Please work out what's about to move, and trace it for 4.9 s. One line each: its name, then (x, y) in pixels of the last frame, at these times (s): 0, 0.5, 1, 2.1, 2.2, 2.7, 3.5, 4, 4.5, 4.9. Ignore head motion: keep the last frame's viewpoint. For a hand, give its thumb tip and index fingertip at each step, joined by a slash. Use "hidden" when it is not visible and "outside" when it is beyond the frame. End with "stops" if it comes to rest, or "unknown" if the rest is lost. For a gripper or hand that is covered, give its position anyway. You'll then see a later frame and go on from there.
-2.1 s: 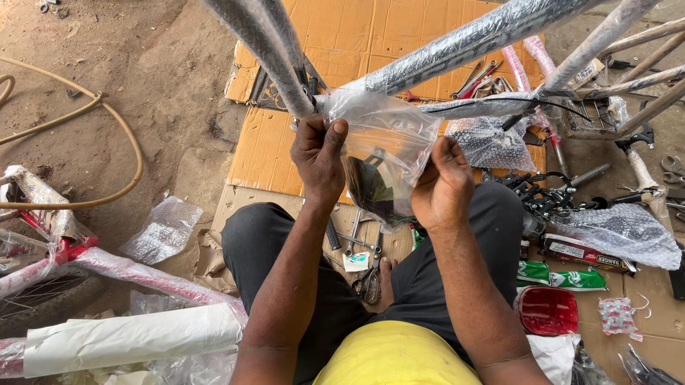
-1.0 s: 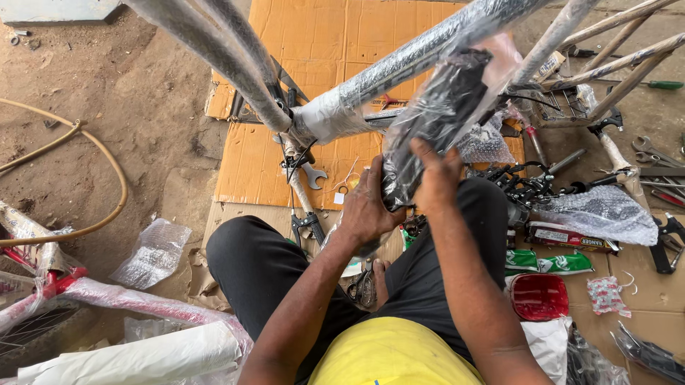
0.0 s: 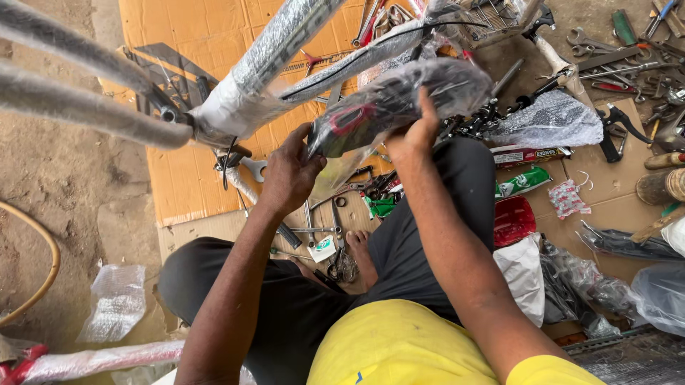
long clear plastic bag: (396, 109) (401, 105) (317, 155) (324, 228) (326, 218) (425, 143) (318, 197) (412, 167) (404, 176) (365, 174)
black plastic mudguards: (396, 104) (411, 88) (342, 135) stops
white plastic bag: (520, 276) (520, 276) (520, 276) (520, 276) (520, 276) (520, 276) (520, 276) (520, 276) (487, 273) (494, 273)
left hand: (322, 168)/(308, 131) (323, 170)/(321, 168) (330, 163)/(312, 127) (221, 121)/(239, 139) (214, 124)/(228, 139) (298, 124)/(297, 128) (303, 174)/(296, 161) (418, 160)/(428, 155) (380, 162)/(400, 165) (349, 155)/(351, 152)
right hand: (427, 93)/(416, 81) (435, 103)/(411, 94) (372, 173)/(354, 128) (428, 330)/(407, 313) (450, 310)/(435, 294) (568, 149)/(563, 158) (339, 190)/(337, 146) (415, 184)/(437, 145) (435, 298)/(439, 276) (487, 294)/(491, 278)

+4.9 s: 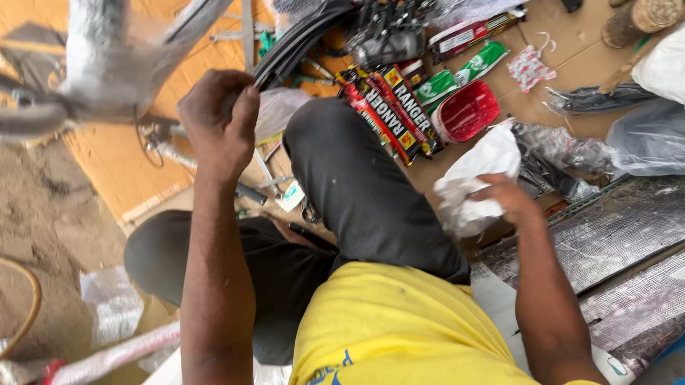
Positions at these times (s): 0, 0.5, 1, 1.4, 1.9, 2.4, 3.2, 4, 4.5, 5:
long clear plastic bag: (276, 110) (181, 140) (180, 175) (229, 190) (209, 198) (281, 192) (282, 201) (265, 201) (271, 211) (271, 211)
white plastic bag: (478, 176) (493, 92) (236, 61) (250, 185) (249, 125) (267, 140) (262, 115) (245, 134) (277, 146) (275, 141)
left hand: (246, 92)/(248, 88) (235, 87)/(233, 84) (257, 131)/(249, 124) (267, 143)/(249, 135) (269, 117)/(264, 107) (268, 110)/(271, 127) (254, 147)/(259, 144) (252, 127)/(253, 138) (265, 180)/(259, 178) (277, 164)/(269, 156)
right hand: (473, 199)/(476, 182) (538, 98)/(532, 58) (311, 5)/outside (251, 129)/(242, 129) (245, 108)/(236, 101) (300, 125)/(295, 105) (275, 79)/(272, 81) (278, 132)/(275, 133) (325, 208)/(329, 206) (322, 208)/(324, 197)

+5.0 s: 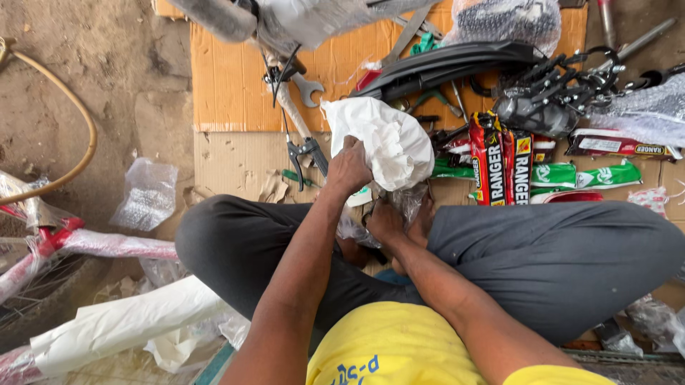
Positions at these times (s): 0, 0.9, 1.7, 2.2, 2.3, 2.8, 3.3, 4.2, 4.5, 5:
white plastic bag: (383, 139) (373, 128) (378, 124) (380, 118) (383, 120) (384, 124) (395, 123) (370, 149) (377, 153) (379, 158)
large metal scissors: (371, 217) (431, 211) (393, 189) (388, 167) (389, 170) (443, 147) (558, 137) (545, 137) stops
left hand: (366, 158)/(361, 145) (348, 101)/(355, 98) (344, 96)/(347, 106) (350, 99)/(358, 113) (354, 102)/(363, 116) (367, 105)/(369, 101) (393, 123)/(388, 108) (335, 112)/(330, 115) (347, 119)/(337, 115) (350, 95)/(341, 100)
right hand: (369, 212)/(375, 203) (420, 252)/(424, 219) (390, 232)/(410, 191) (380, 211)/(404, 172) (376, 206)/(403, 164) (405, 178)/(439, 148) (512, 150)/(514, 148) (441, 163)/(410, 162) (413, 158)/(403, 168) (409, 143)/(408, 158)

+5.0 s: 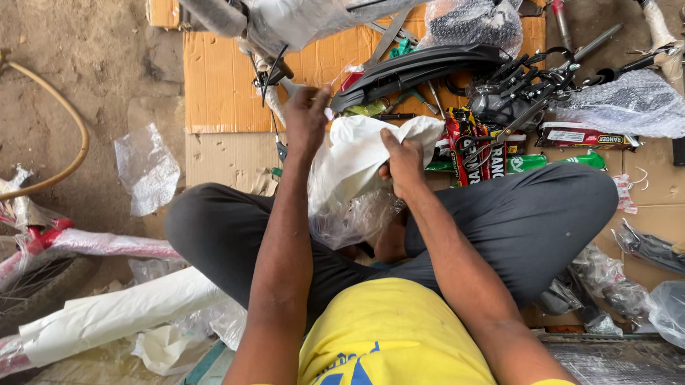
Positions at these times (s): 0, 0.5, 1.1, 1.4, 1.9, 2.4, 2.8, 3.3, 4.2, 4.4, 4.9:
long clear plastic bag: (351, 221) (351, 221) (351, 221) (351, 221) (351, 221) (351, 221) (351, 221) (351, 221) (328, 144) (328, 158) (341, 164)
white plastic bag: (364, 155) (409, 131) (406, 140) (443, 132) (404, 48) (159, 325) (351, 85) (671, 249) stops
black training wheel in clear wrap: hidden hidden hidden hidden (389, 158) (362, 141) (405, 160) (406, 152) (385, 154) stops
black training wheel in clear wrap: hidden hidden hidden hidden hidden (329, 148) (337, 143) (351, 134) hidden hidden hidden
left hand: (331, 94)/(325, 100) (389, 183)/(365, 145) (392, 178)/(368, 149) (348, 128)/(354, 133) (383, 170)/(375, 165) (395, 176)/(384, 168) (411, 167)/(402, 157) (416, 126)/(408, 124) (352, 136)/(353, 122) (314, 101)/(320, 106) (324, 106)/(301, 104)
right hand: (388, 136)/(388, 151) (434, 101)/(439, 114) (444, 95)/(445, 110) (515, 88)/(523, 73) (297, 96)/(297, 106) (213, 359)/(215, 349) (515, 54)/(510, 51) outside (337, 147)/(333, 146) (333, 181)/(340, 186) (353, 153)/(351, 137)

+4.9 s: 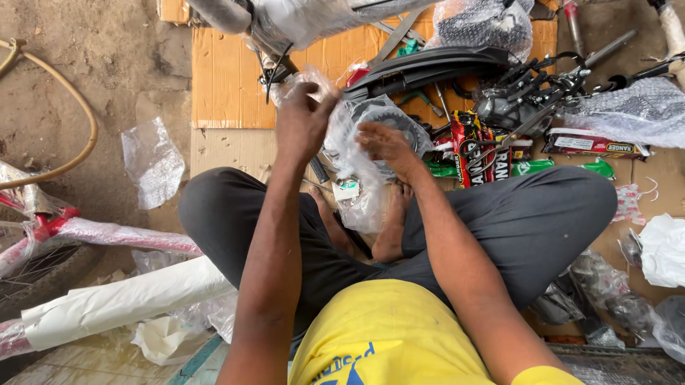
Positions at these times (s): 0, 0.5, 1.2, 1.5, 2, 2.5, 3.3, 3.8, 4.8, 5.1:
long clear plastic bag: (348, 150) (336, 157) (341, 159) (334, 121) (401, 119) (453, 110) (421, 154) (482, 125) (440, 164) (368, 187)
black training wheel in clear wrap: (391, 126) (375, 135) (374, 162) (418, 137) (442, 121) stops
black bicycle pedal: hidden hidden hidden hidden hidden (395, 156) (374, 124) (399, 147) (380, 96) (365, 87)
small clear plastic bag: hidden hidden hidden hidden hidden hidden (392, 111) (407, 137) (392, 82) (382, 62)
left hand: (335, 92)/(313, 90) (339, 143)/(307, 151) (331, 136)/(329, 132) (319, 108)/(317, 98) (412, 181)/(406, 160) (390, 159)/(371, 143) (364, 128)/(368, 112) (393, 154)/(392, 147) (375, 96)/(372, 92) (359, 86)/(355, 80)
right hand: (360, 140)/(358, 127) (387, 129)/(401, 109) (374, 151)/(379, 136) (444, 117)/(445, 109) (398, 110)/(407, 88) (457, 92)/(454, 84) (439, 106)/(432, 93) (521, 108)/(518, 95) (401, 179)/(418, 163) (393, 165)/(398, 158)

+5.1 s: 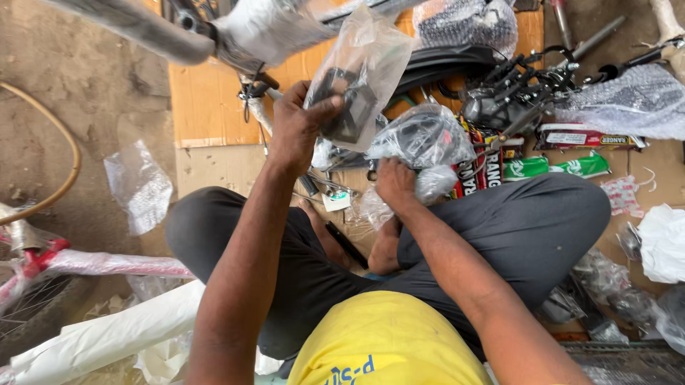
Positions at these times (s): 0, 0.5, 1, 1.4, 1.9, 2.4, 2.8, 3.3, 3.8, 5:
black bicycle pedal: (342, 105) (338, 116) (335, 128) (490, 161) (457, 153) (420, 143) (378, 147) (372, 150) (379, 143) (369, 151)
small clear plastic bag: (359, 77) (355, 92) (345, 109) (367, 131) (378, 142) (361, 145) (345, 145) (300, 162) stops
left hand: (336, 104)/(332, 98) (322, 116)/(318, 98) (286, 107)/(318, 95) (304, 108)/(335, 97) (329, 107)/(343, 111) (349, 112)/(347, 125) (352, 114)/(332, 121) (361, 164)/(349, 158) (356, 151)/(348, 153) (360, 159)/(354, 160)
right hand: (380, 174)/(385, 166) (385, 167)/(388, 161) (383, 157)/(384, 143) (532, 156)/(526, 149) (489, 122)/(482, 130) (450, 121)/(438, 128) (393, 126)/(391, 131) (381, 139)/(382, 137) (386, 135)/(391, 134) (374, 153)/(377, 150)

